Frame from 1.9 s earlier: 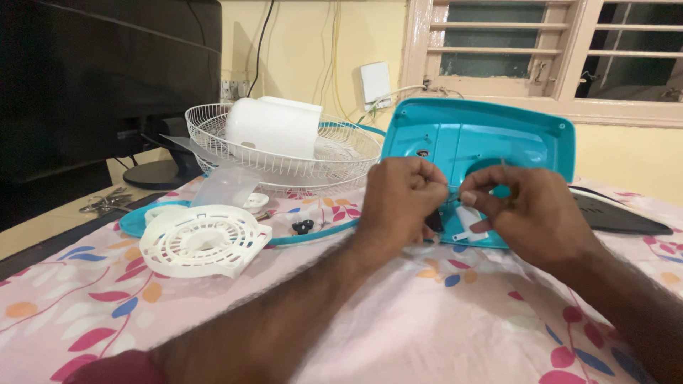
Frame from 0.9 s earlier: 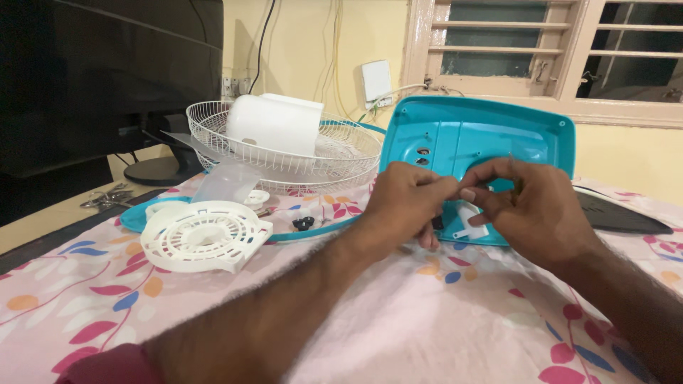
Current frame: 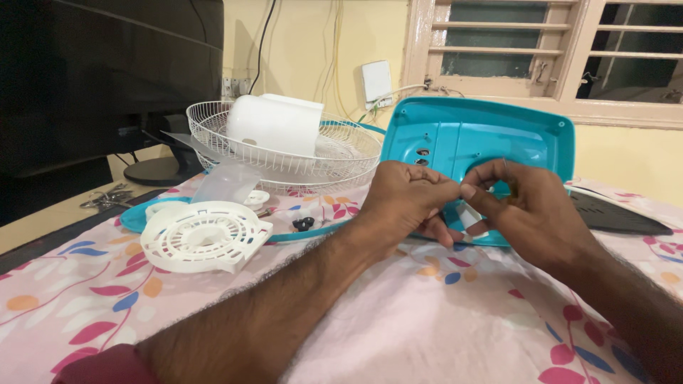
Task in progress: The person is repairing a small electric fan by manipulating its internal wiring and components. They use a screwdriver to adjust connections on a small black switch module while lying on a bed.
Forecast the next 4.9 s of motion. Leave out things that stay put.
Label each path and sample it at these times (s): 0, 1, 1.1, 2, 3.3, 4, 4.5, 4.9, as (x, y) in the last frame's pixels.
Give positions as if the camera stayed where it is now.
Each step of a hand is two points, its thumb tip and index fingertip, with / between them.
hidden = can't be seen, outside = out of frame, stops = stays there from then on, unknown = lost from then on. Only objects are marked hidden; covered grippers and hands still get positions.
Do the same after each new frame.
black switch module: (435, 220) hidden hidden (450, 223) (446, 233) (452, 230) (452, 233) (445, 223)
small screwdriver: (513, 189) (513, 172) (513, 175) (496, 182) hidden hidden hidden (501, 183)
left hand: (464, 187)/(461, 198) (474, 180)/(461, 196) (467, 189)/(460, 215) (465, 182)/(460, 214) (459, 185)/(448, 196) (468, 196)/(457, 205) (463, 195)/(461, 211) (447, 186)/(453, 196)
right hand: (461, 187)/(463, 192) (474, 181)/(463, 192) (474, 184)/(465, 192) (465, 191)/(456, 197) (473, 186)/(469, 191) (468, 196)/(470, 198) (461, 206)/(461, 205) (469, 191)/(465, 198)

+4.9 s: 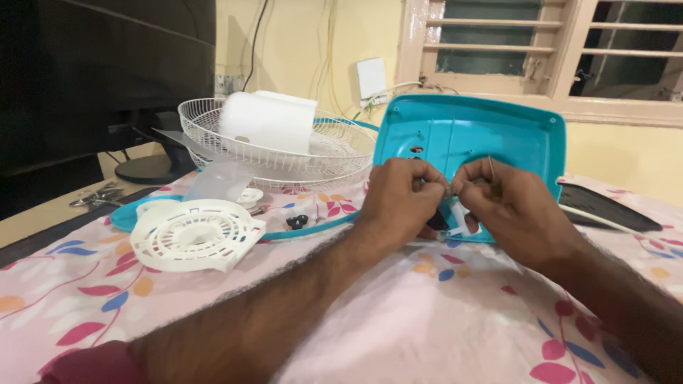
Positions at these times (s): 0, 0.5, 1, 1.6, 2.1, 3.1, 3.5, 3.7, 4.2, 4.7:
black switch module: (439, 220) (443, 229) (444, 229) hidden hidden (443, 229) (443, 226) (445, 227) (450, 233) (454, 234)
small screwdriver: (494, 180) (501, 181) (497, 177) (508, 188) (505, 189) (519, 181) (520, 182) (517, 185) (522, 186) (534, 178)
white capacitor: (460, 219) (466, 222) (467, 225) hidden hidden (466, 221) (466, 221) (467, 221) (470, 228) (479, 226)
thin switch wires: (449, 198) hidden hidden (457, 186) (460, 186) (450, 198) (452, 193) (452, 194) (460, 189) (463, 190)
left hand: (441, 183)/(447, 193) (454, 189)/(446, 188) (459, 195)/(448, 202) (466, 212)/(455, 212) (450, 229)/(453, 236) (443, 202)/(445, 193) (446, 197)/(448, 187) (449, 197)/(446, 190) (460, 203)/(450, 208) (469, 207)/(446, 224)
right hand: (462, 188)/(459, 195) (461, 185)/(462, 190) (465, 200)/(455, 201) (464, 209)/(456, 203) (468, 212)/(457, 202) (456, 197)/(461, 206) (456, 196)/(463, 202) (454, 200)/(460, 204) (465, 204)/(462, 206) (474, 200)/(470, 211)

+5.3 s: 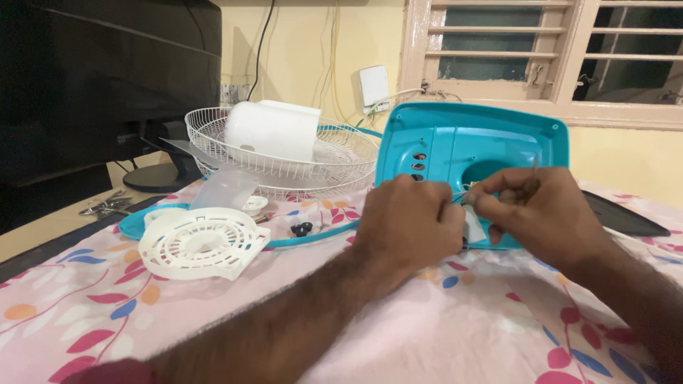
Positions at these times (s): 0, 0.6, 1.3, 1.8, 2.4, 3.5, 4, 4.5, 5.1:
black switch module: (460, 242) (455, 240) (456, 241) (455, 241) (455, 240) (435, 223) (437, 223) (451, 238) (447, 236)
small screwdriver: (535, 179) (537, 178) (538, 179) (533, 178) (530, 183) (535, 185) (529, 184) (530, 184) (522, 188)
thin switch wires: (459, 197) (458, 194) (458, 197) (451, 194) (458, 195) (448, 200) stops
left hand: (449, 208)/(441, 216) (462, 200)/(450, 202) (455, 215)/(439, 223) (450, 206)/(443, 192) (456, 203)/(449, 204) (423, 190)/(411, 194) (401, 184)/(404, 174) (451, 205)/(443, 198) (451, 212)/(442, 208)
right hand: (473, 201)/(472, 203) (467, 194)/(468, 203) (470, 203)/(469, 207) (468, 193)/(469, 201) (465, 202)/(466, 206) (475, 206)/(476, 206) (464, 198)/(466, 202) (461, 198)/(463, 196) (456, 207)/(461, 207)

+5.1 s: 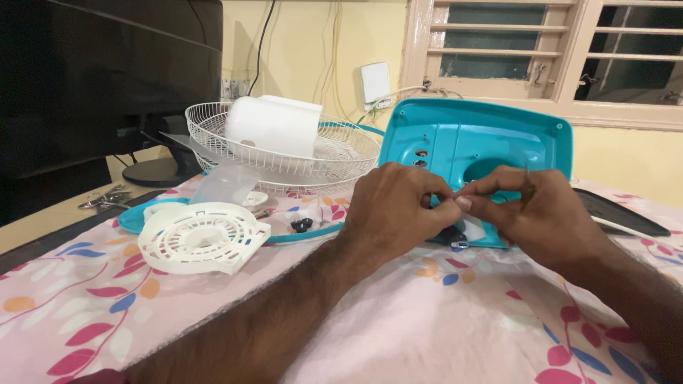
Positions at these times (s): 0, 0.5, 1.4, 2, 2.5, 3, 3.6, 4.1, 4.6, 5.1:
black switch module: (450, 234) (450, 232) (447, 231) (451, 234) (449, 232) (450, 232) (450, 231) (452, 233) (439, 221) (441, 212)
small screwdriver: (527, 186) (524, 185) (536, 183) (528, 186) (532, 185) (529, 183) (542, 183) stops
left hand: (455, 209)/(445, 205) (444, 201)/(442, 188) (449, 192)/(433, 201) (454, 201)/(449, 199) (453, 199)/(443, 202) (445, 200)/(454, 184) (453, 195)/(452, 206) (449, 199)/(444, 196) (443, 219)/(421, 238) (430, 195)/(419, 211)

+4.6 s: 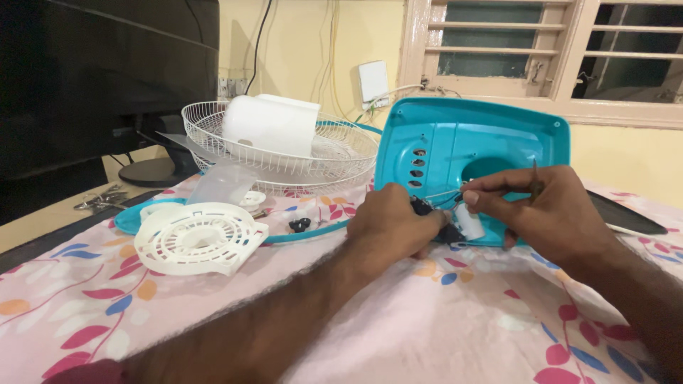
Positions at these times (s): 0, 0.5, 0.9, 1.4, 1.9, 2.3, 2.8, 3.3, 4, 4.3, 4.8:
black switch module: (438, 221) (439, 212) (428, 198) (432, 193) (435, 193) (436, 195) (437, 196) (437, 196) (436, 198) (424, 208) (440, 234)
small screwdriver: (535, 182) (538, 184) (536, 185) (526, 187) (523, 188) (520, 188) (519, 189) (515, 187) (517, 190) (521, 187) (527, 185)
thin switch wires: (446, 197) (457, 193) (451, 187) (452, 185) (454, 186) (454, 187) (454, 187) (453, 187) (454, 188) (446, 196) (455, 199)
left hand: (441, 219)/(420, 238) (428, 195)/(417, 212) (428, 185)/(425, 205) (433, 184)/(427, 198) (435, 186)/(429, 199) (436, 186)/(428, 199) (435, 189)/(429, 203) (437, 188)/(431, 204) (436, 191)/(430, 207) (427, 206)/(405, 222) (451, 200)/(444, 197)
right hand: (467, 197)/(467, 195) (467, 207)/(469, 203) (466, 209)/(470, 203) (461, 209)/(468, 209) (459, 210)/(462, 209) (458, 213)/(461, 209) (460, 206)/(461, 208) (458, 206)/(459, 208) (459, 208)/(463, 212) (462, 207)/(466, 211) (467, 204)/(467, 205)

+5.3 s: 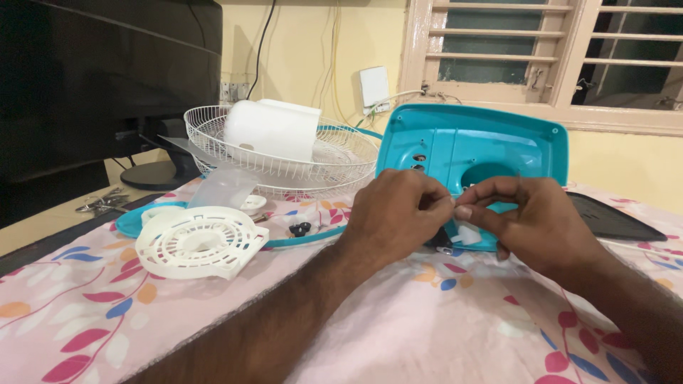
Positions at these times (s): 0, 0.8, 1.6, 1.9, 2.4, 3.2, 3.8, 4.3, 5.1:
small screwdriver: (520, 191) (518, 192) (518, 195) (526, 194) (531, 193) (533, 188) (533, 189) (530, 190) (538, 186)
left hand: (451, 202)/(446, 206) (449, 209)/(455, 195) (455, 217)/(443, 213) (453, 215)/(440, 212) (455, 208)/(450, 209) (450, 212)/(450, 210) (449, 211)/(447, 209) (448, 213)/(447, 211) (454, 210)/(447, 212)

